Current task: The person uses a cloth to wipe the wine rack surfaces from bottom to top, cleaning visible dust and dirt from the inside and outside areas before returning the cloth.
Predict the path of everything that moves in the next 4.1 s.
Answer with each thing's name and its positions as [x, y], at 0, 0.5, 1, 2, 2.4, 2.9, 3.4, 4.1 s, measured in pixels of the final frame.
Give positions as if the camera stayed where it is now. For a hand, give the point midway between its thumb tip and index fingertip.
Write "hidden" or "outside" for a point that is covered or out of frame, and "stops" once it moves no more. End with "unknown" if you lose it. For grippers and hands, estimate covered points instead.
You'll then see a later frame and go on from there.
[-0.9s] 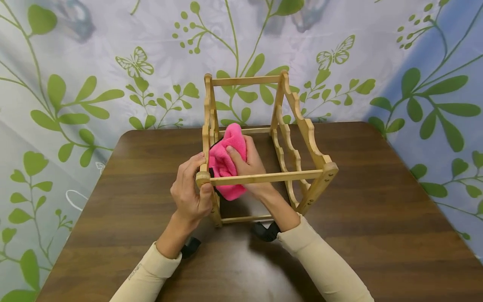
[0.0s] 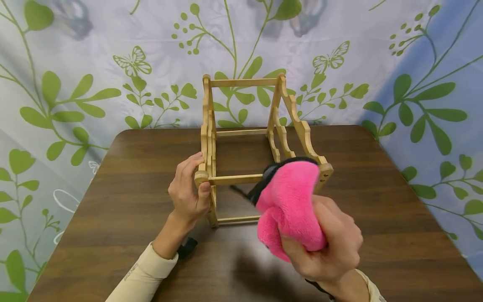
wooden wine rack: [251, 154] [252, 153] [251, 153] [253, 153] [246, 149] [246, 148] [244, 147] [239, 146]
pink cloth with black trim: [228, 173] [229, 181] [272, 178] [366, 171] [305, 174] [303, 187] [283, 218] [275, 228]
left hand: [207, 170] [205, 177] [205, 172] [216, 174] [275, 174] [271, 170] [263, 170] [282, 172]

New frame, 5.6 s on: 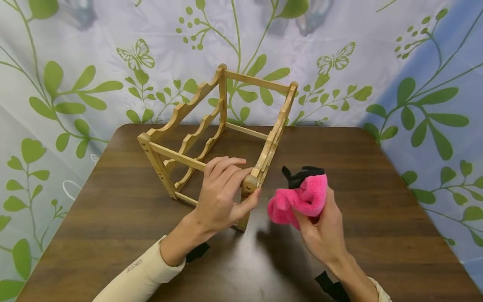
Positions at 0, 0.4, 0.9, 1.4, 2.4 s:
wooden wine rack: [220, 144] [224, 141] [229, 142] [229, 141] [236, 133]
pink cloth with black trim: [300, 198] [318, 195] [310, 225] [288, 229] [276, 227]
left hand: [259, 180] [224, 176] [201, 165] [188, 156] [168, 121]
right hand: [303, 196] [324, 192] [306, 210] [278, 226] [262, 230]

